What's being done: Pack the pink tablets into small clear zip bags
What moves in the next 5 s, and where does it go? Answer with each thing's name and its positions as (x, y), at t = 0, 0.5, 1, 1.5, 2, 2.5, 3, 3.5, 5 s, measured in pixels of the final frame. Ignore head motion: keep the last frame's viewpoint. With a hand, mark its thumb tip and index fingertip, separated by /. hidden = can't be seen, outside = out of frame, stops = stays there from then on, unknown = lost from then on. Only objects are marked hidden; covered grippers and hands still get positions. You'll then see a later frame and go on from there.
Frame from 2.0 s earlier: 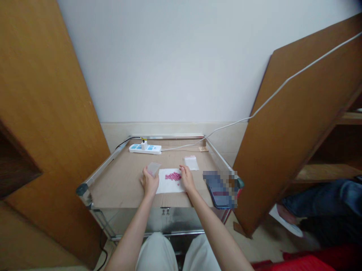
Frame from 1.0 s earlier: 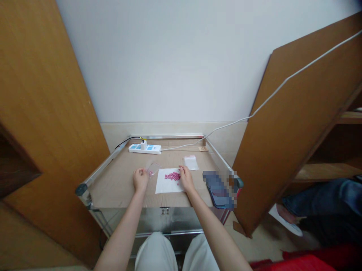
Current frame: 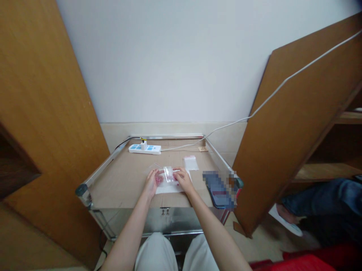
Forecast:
left hand: (159, 170)/(158, 172) (161, 176)/(161, 174) (168, 177)/(167, 177) (167, 177)/(167, 177) (166, 176)/(166, 178) (166, 177)/(167, 178) (166, 179)/(166, 180) (166, 179)/(166, 181) (156, 175)/(155, 170)
right hand: (175, 173)/(173, 179) (174, 174)/(173, 177) (172, 176)/(170, 179) (169, 179)/(167, 179) (169, 180)/(166, 178) (170, 179)/(168, 179) (170, 179)/(169, 180) (172, 178)/(172, 179) (175, 175)/(170, 170)

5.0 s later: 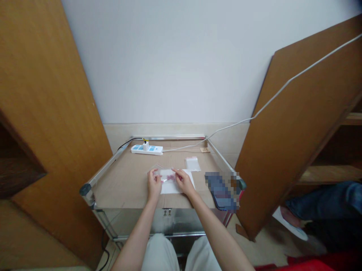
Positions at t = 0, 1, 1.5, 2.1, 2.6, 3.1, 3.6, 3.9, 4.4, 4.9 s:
small clear zip bag: (167, 177) (169, 178) (166, 175) (154, 168) (170, 173) (175, 174) stops
left hand: (158, 175)/(157, 170) (173, 182)/(171, 169) (170, 176)/(164, 166) (157, 168)/(151, 163) (177, 177)/(175, 164) (179, 181)/(178, 171) (178, 179)/(178, 171) (178, 179)/(178, 171) (177, 178)/(178, 170) (177, 173)/(176, 168)
right hand: (177, 176)/(172, 170) (178, 179)/(174, 182) (181, 176)/(175, 171) (181, 176)/(176, 171) (185, 171)/(182, 164) (181, 170)/(177, 167) (183, 169)/(178, 166) stops

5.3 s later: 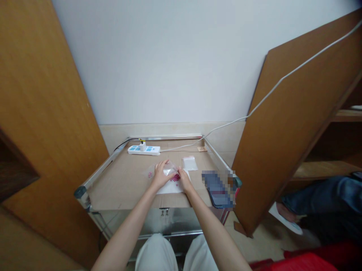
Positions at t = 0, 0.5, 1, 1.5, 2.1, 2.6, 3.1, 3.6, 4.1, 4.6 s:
small clear zip bag: (169, 170) (167, 175) (170, 182) (170, 184) (170, 186) (170, 185) (172, 187) (172, 189) (171, 185) (171, 183)
left hand: (174, 173)/(169, 160) (166, 172)/(164, 169) (168, 176)/(167, 175) (168, 174)/(169, 175) (169, 175)/(168, 175) (169, 175)/(168, 175) (171, 176)/(170, 176) (171, 176)/(171, 177) (168, 175)/(168, 175) (167, 174)/(167, 175)
right hand: (180, 168)/(174, 169) (179, 169)/(173, 170) (176, 172)/(174, 174) (174, 174)/(172, 175) (173, 175)/(171, 176) (173, 175)/(171, 177) (172, 176)/(172, 176) (171, 177)/(172, 178) (174, 173)/(173, 176) (175, 173)/(173, 175)

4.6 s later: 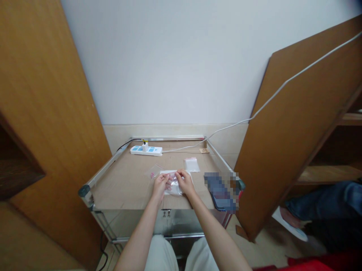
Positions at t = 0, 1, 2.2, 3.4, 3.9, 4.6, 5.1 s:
small clear zip bag: (173, 184) (174, 182) (182, 163) (189, 164) stops
left hand: (170, 175)/(170, 176) (170, 176)/(171, 174) (166, 174)/(165, 170) (167, 174)/(168, 173) (157, 173)/(157, 172) (155, 171)/(150, 165) (154, 172)/(155, 172)
right hand: (177, 174)/(175, 176) (180, 171)/(177, 172) (188, 162)/(186, 158) (184, 168)/(181, 164) (183, 171)/(181, 167) stops

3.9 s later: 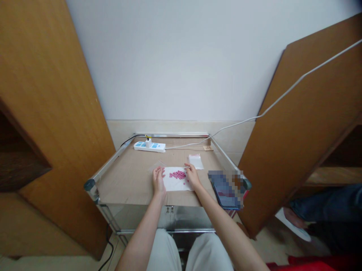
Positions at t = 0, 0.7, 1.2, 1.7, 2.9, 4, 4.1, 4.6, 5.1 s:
small clear zip bag: (157, 167) (157, 165) (159, 166) (171, 170) (175, 176) stops
left hand: (161, 170)/(161, 168) (159, 167)/(154, 161) (158, 169)/(159, 169) (169, 176)/(170, 176) (174, 173)/(175, 177) (175, 176)/(174, 178) (174, 175)/(174, 178) (176, 176)/(177, 178) (176, 181)/(175, 168)
right hand: (187, 168)/(185, 164) (187, 170)/(184, 165) (188, 169)/(185, 165) (184, 170)/(181, 169) (178, 175)/(175, 177) (179, 176)/(180, 177) (179, 176)/(180, 176) (179, 177)/(175, 176) (176, 179)/(175, 173)

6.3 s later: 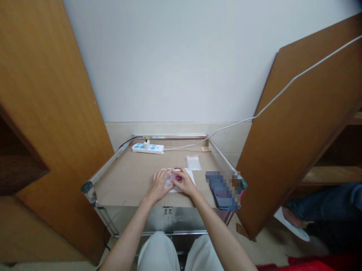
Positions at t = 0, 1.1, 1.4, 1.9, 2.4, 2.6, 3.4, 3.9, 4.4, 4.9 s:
small clear zip bag: (171, 178) (165, 172) (168, 173) (174, 174) (174, 174) (175, 174) (175, 174) (176, 174) (174, 166) (174, 171)
left hand: (173, 185)/(173, 170) (170, 176)/(166, 166) (173, 179)/(171, 168) (178, 181)/(177, 169) (178, 180)/(177, 170) (178, 179)/(176, 170) (177, 182)/(177, 170) (177, 182)/(179, 170) (178, 169)/(175, 161) (173, 165)/(173, 166)
right hand: (174, 181)/(171, 172) (187, 167)/(182, 165) (186, 167)/(181, 165) (182, 169)/(176, 168) (182, 169)/(176, 167) (183, 168)/(177, 167) (183, 168)/(177, 167) (183, 168)/(176, 167) (183, 167)/(177, 168) (181, 170)/(177, 170)

